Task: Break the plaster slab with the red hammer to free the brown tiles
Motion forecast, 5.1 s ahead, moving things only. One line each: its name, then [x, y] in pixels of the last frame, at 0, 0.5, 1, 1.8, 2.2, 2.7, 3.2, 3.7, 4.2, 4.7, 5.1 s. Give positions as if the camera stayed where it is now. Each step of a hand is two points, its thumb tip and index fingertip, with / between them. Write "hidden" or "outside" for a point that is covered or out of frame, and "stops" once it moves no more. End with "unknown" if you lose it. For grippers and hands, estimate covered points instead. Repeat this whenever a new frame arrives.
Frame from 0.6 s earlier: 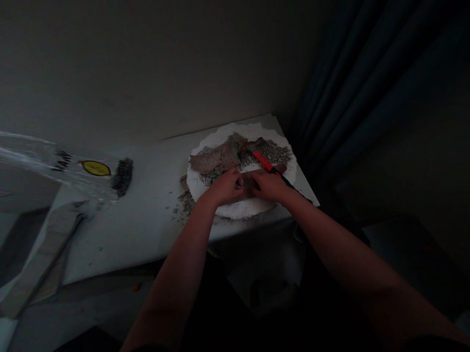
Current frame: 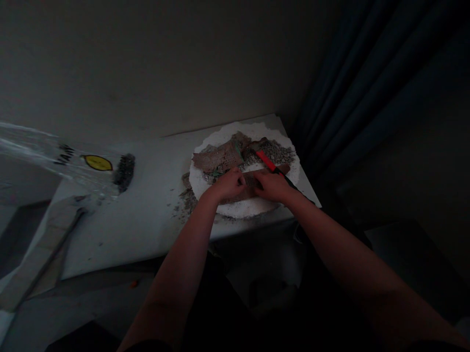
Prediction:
left hand: [245, 186]/[243, 188] [245, 185]/[243, 189] [244, 185]/[243, 189] [244, 185]/[243, 190] [245, 185]/[243, 189] [246, 197]/[243, 179] stops
right hand: [256, 188]/[253, 179] [255, 188]/[252, 180] [255, 188]/[253, 181] [255, 188]/[253, 179] [255, 188]/[253, 180] [244, 185]/[242, 183] stops

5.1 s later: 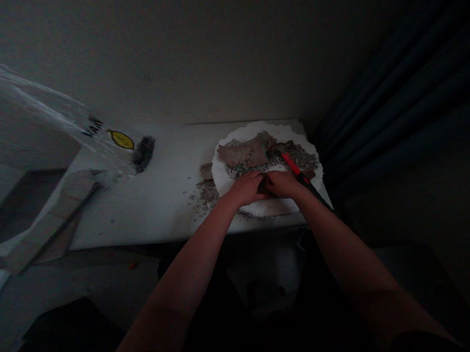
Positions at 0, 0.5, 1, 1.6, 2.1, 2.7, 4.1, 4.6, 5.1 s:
left hand: [266, 197]/[266, 181] [267, 197]/[267, 181] [267, 197]/[265, 181] [267, 197]/[266, 181] [267, 196]/[266, 180] [266, 197]/[266, 180] [265, 197]/[265, 183] [252, 176]/[251, 179] unknown
right hand: [266, 184]/[267, 182] [267, 186]/[266, 182] [269, 184]/[264, 181] [270, 186]/[267, 186] [270, 183]/[265, 180] [269, 184]/[264, 182] [275, 168]/[269, 167] [264, 179]/[263, 176] [269, 184]/[267, 185]

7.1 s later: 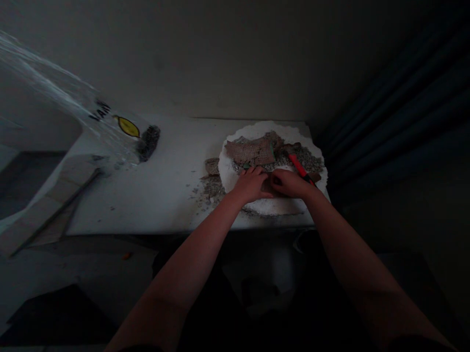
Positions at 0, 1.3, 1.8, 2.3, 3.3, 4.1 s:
left hand: [271, 196]/[268, 181] [271, 196]/[267, 181] [271, 196]/[269, 180] [271, 196]/[267, 180] [271, 195]/[267, 180] [263, 185]/[263, 189]

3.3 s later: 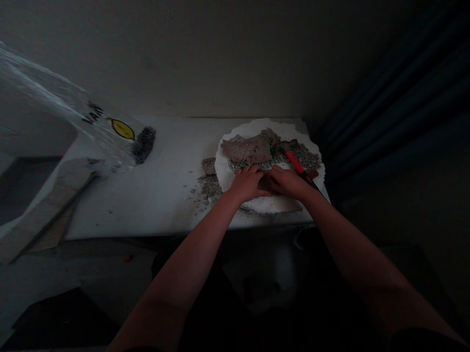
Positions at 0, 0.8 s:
left hand: [268, 194]/[264, 178] [259, 184]/[260, 187]
right hand: [270, 181]/[267, 179] [260, 181]/[263, 183]

